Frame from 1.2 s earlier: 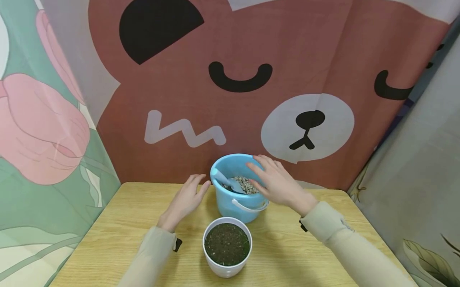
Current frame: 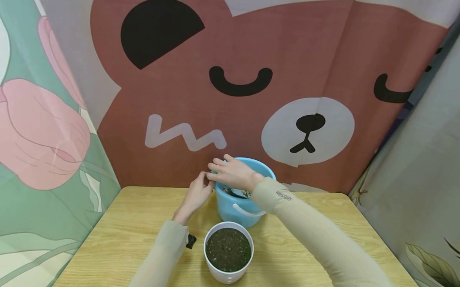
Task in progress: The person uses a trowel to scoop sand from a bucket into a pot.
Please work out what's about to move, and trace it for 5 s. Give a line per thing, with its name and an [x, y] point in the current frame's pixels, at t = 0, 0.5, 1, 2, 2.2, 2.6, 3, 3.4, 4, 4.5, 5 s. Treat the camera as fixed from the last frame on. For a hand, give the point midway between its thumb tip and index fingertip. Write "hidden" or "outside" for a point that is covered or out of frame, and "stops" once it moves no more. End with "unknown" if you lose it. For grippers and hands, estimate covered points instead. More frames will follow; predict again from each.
light blue plastic trowel: [236, 191] [240, 182] [246, 184] [255, 181] [255, 181] [254, 182] [250, 183] [241, 187] [244, 187] [243, 191] [244, 183]
right hand: [217, 178] [242, 174] [256, 174] [265, 177] [268, 176] [267, 176] [264, 178] [250, 187] [256, 184] [251, 190] [257, 181]

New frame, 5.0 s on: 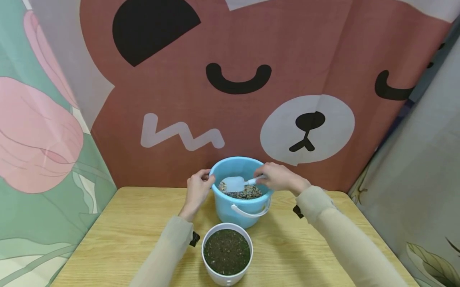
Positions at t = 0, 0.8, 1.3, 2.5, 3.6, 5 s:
light blue plastic trowel: [242, 183] [249, 178] [249, 180] [243, 182] [254, 181] [255, 206]
left hand: [214, 173] [215, 173] [214, 173] [214, 173] [213, 173] [213, 246]
right hand: [256, 182] [264, 178] [263, 175] [257, 181] [271, 185] [275, 211]

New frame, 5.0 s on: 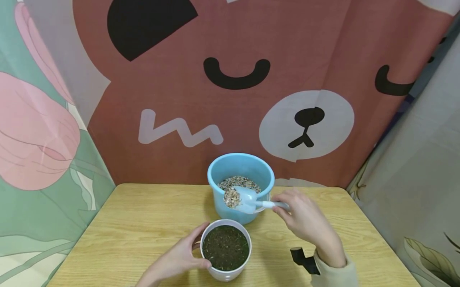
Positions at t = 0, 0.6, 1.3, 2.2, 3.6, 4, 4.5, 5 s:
light blue plastic trowel: [254, 203] [247, 229] [240, 236] [236, 235] [236, 231] [240, 230] [243, 228] [251, 228]
right hand: [273, 208] [268, 231] [259, 236] [254, 234] [255, 225] [260, 222] [264, 219] [272, 219]

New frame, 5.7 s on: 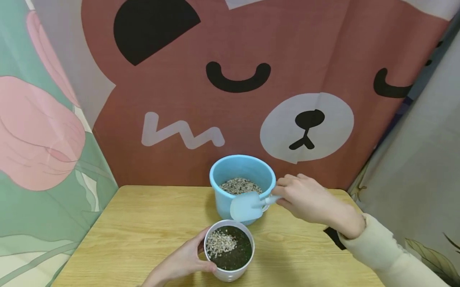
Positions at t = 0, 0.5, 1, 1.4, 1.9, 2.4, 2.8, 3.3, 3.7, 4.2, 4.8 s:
light blue plastic trowel: [257, 204] [260, 182] [265, 179] [256, 179] [252, 180] [251, 177] [248, 178] [243, 182] [239, 188] [242, 187] [247, 181]
left hand: [220, 245] [214, 229] [209, 187] [212, 169] [216, 169] stops
right hand: [278, 202] [280, 183] [283, 179] [272, 180] [266, 179] [264, 174] [260, 174] [253, 179] [248, 186] [252, 184] [261, 181]

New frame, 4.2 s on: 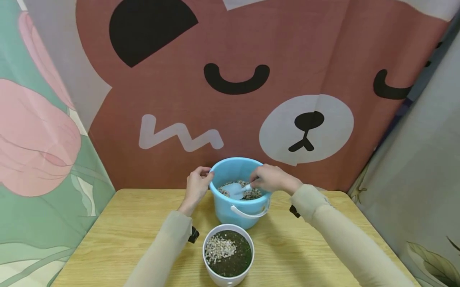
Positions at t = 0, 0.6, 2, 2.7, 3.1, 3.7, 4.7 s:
light blue plastic trowel: [242, 190] [246, 184] [259, 186] [254, 222] [251, 236] [247, 241] [239, 247]
left hand: [214, 171] [215, 171] [210, 184] [211, 232] [213, 245] [218, 253] [217, 252]
right hand: [251, 187] [260, 183] [277, 190] [272, 224] [270, 234] [265, 239] [254, 247]

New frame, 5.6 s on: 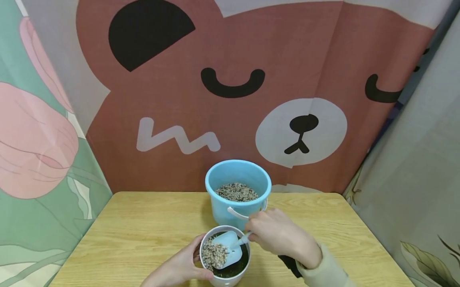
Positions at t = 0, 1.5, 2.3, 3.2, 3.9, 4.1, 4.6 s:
light blue plastic trowel: [234, 245] [248, 239] [258, 218] [259, 179] [252, 183] stops
left hand: [215, 253] [215, 254] [215, 253] [207, 214] [210, 174] stops
right hand: [252, 240] [265, 230] [280, 213] [274, 180] [265, 183] [263, 182] [260, 176]

